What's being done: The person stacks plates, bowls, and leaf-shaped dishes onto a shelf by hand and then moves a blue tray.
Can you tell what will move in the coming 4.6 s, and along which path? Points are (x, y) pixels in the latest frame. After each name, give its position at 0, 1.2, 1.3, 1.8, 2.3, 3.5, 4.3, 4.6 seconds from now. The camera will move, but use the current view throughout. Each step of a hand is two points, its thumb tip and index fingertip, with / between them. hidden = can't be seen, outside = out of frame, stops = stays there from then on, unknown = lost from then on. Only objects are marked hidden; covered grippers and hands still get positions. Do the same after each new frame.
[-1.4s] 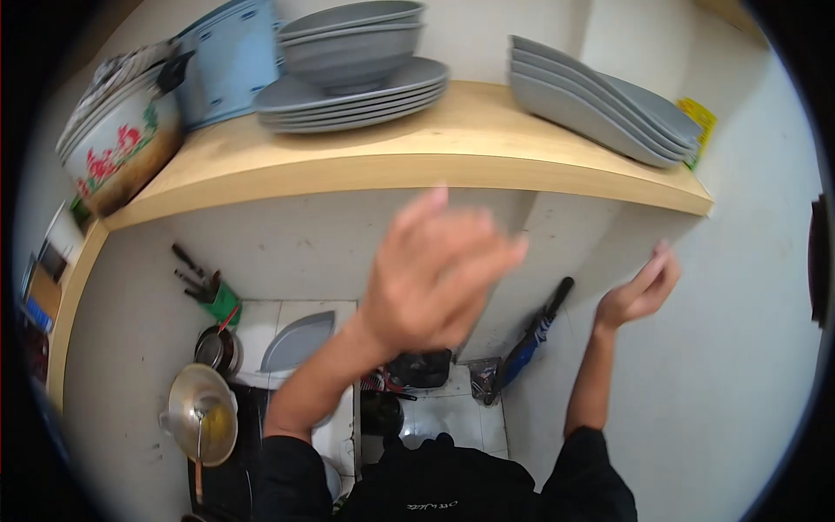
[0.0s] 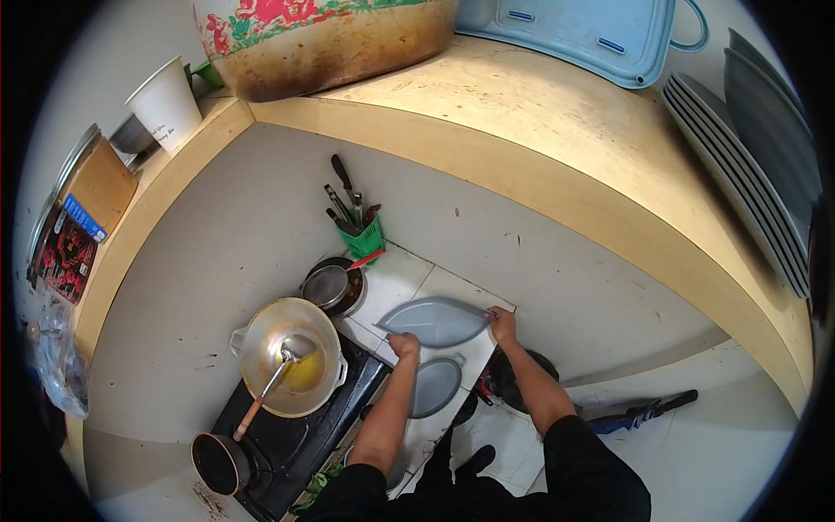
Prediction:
left hand: (405, 331)/(395, 331) (685, 498)/(699, 490) unknown

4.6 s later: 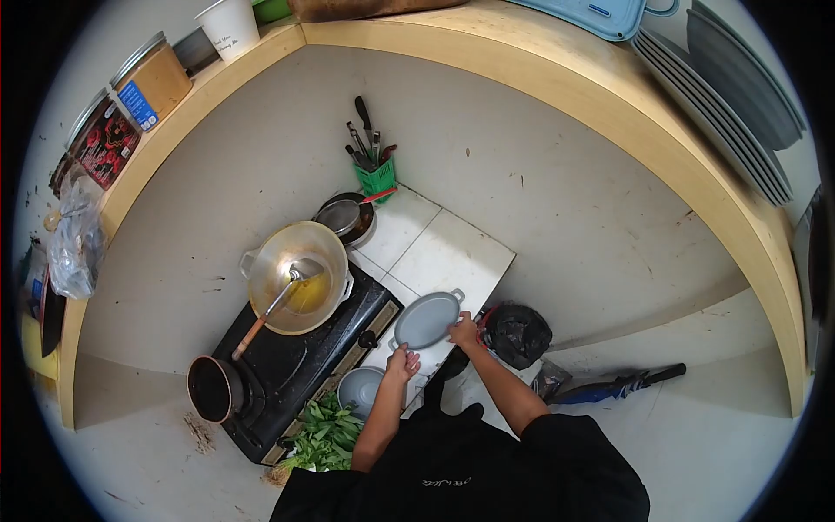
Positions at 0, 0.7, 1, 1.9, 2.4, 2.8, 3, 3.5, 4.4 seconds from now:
gray oval dish with handles: (427, 320) (522, 339) (658, 401) hidden hidden hidden hidden hidden hidden
blue plastic tray: (587, 14) (587, 14) (587, 14) (587, 14) (587, 14) (587, 14) (587, 14) (587, 14) outside
left hand: (406, 339)/(409, 345) (478, 339)/(480, 352) (635, 373)/(615, 387) unknown
right hand: (447, 321)/(459, 311) (546, 355)/(560, 341) (668, 435)/(694, 422) unknown

